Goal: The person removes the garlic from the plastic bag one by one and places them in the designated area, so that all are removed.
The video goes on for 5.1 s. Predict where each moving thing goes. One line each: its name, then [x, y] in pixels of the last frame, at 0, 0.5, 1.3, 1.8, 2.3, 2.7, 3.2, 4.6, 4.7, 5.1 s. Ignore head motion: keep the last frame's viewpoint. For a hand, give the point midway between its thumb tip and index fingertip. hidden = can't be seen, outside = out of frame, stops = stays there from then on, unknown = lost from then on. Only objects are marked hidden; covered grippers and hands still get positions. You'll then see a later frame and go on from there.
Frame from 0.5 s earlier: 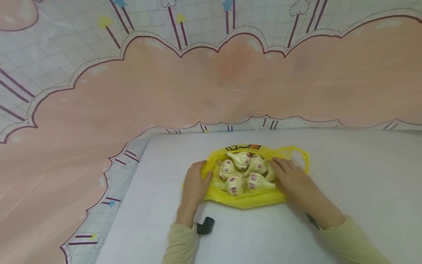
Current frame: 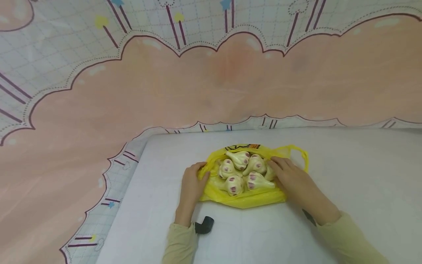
white garlic bulb with purple marks: [270, 172] [269, 173] [270, 171] [272, 166] [277, 158] [283, 152] [295, 147] [311, 141] [312, 141] [314, 142]
right hand: [266, 170] [266, 171] [267, 170] [269, 165] [274, 157] [281, 153] [292, 148] [306, 142] [307, 142] [311, 143]

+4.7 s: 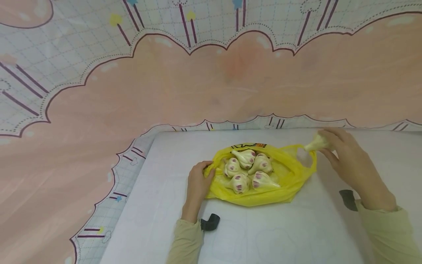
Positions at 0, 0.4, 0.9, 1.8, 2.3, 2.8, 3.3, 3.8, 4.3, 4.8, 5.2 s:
white garlic bulb with purple marks: [320, 142] [322, 142] [328, 146] [331, 151] stops
right hand: [315, 143] [319, 144] [323, 147] [327, 151] [327, 151] [327, 150] [330, 148] [329, 144] [324, 144] [316, 147] [309, 149]

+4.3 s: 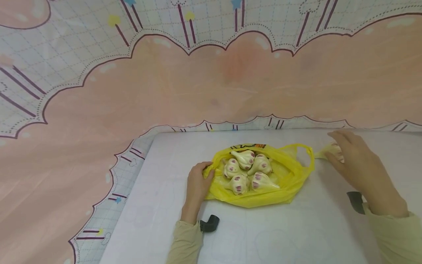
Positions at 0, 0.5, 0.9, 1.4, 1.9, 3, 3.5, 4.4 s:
right hand: [323, 145] [315, 148] [308, 150] [295, 157] [286, 162] [261, 176] [255, 180] [255, 181]

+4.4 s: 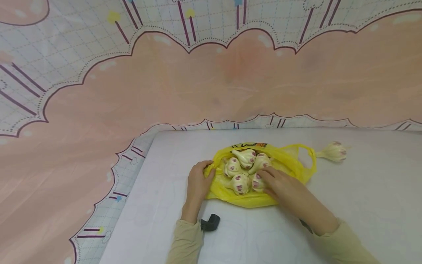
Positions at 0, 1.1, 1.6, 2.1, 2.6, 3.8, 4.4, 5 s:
white garlic bulb with purple marks: [260, 182] [259, 180] [261, 176] [266, 172] [279, 168] [307, 157] [317, 153] [326, 152]
right hand: [256, 181] [256, 179] [257, 176] [264, 173] [275, 169] [304, 157] [315, 153] [323, 153]

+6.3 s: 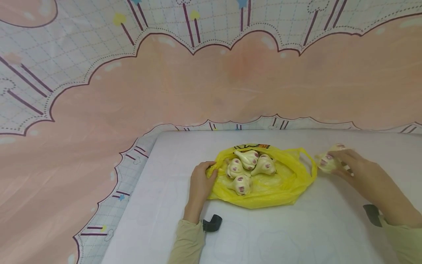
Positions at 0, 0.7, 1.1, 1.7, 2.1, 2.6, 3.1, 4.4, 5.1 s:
right hand: [327, 163] [327, 167] [329, 166] [331, 166] [332, 168] [333, 164] [326, 161] [295, 163] [282, 168]

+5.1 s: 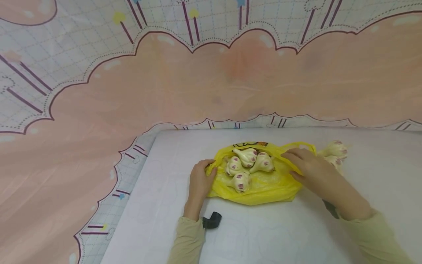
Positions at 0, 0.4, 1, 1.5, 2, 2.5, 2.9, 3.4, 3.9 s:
right hand: [280, 165] [274, 166] [266, 165] [260, 165] [257, 164] [257, 165] [257, 164] [262, 162] [266, 160]

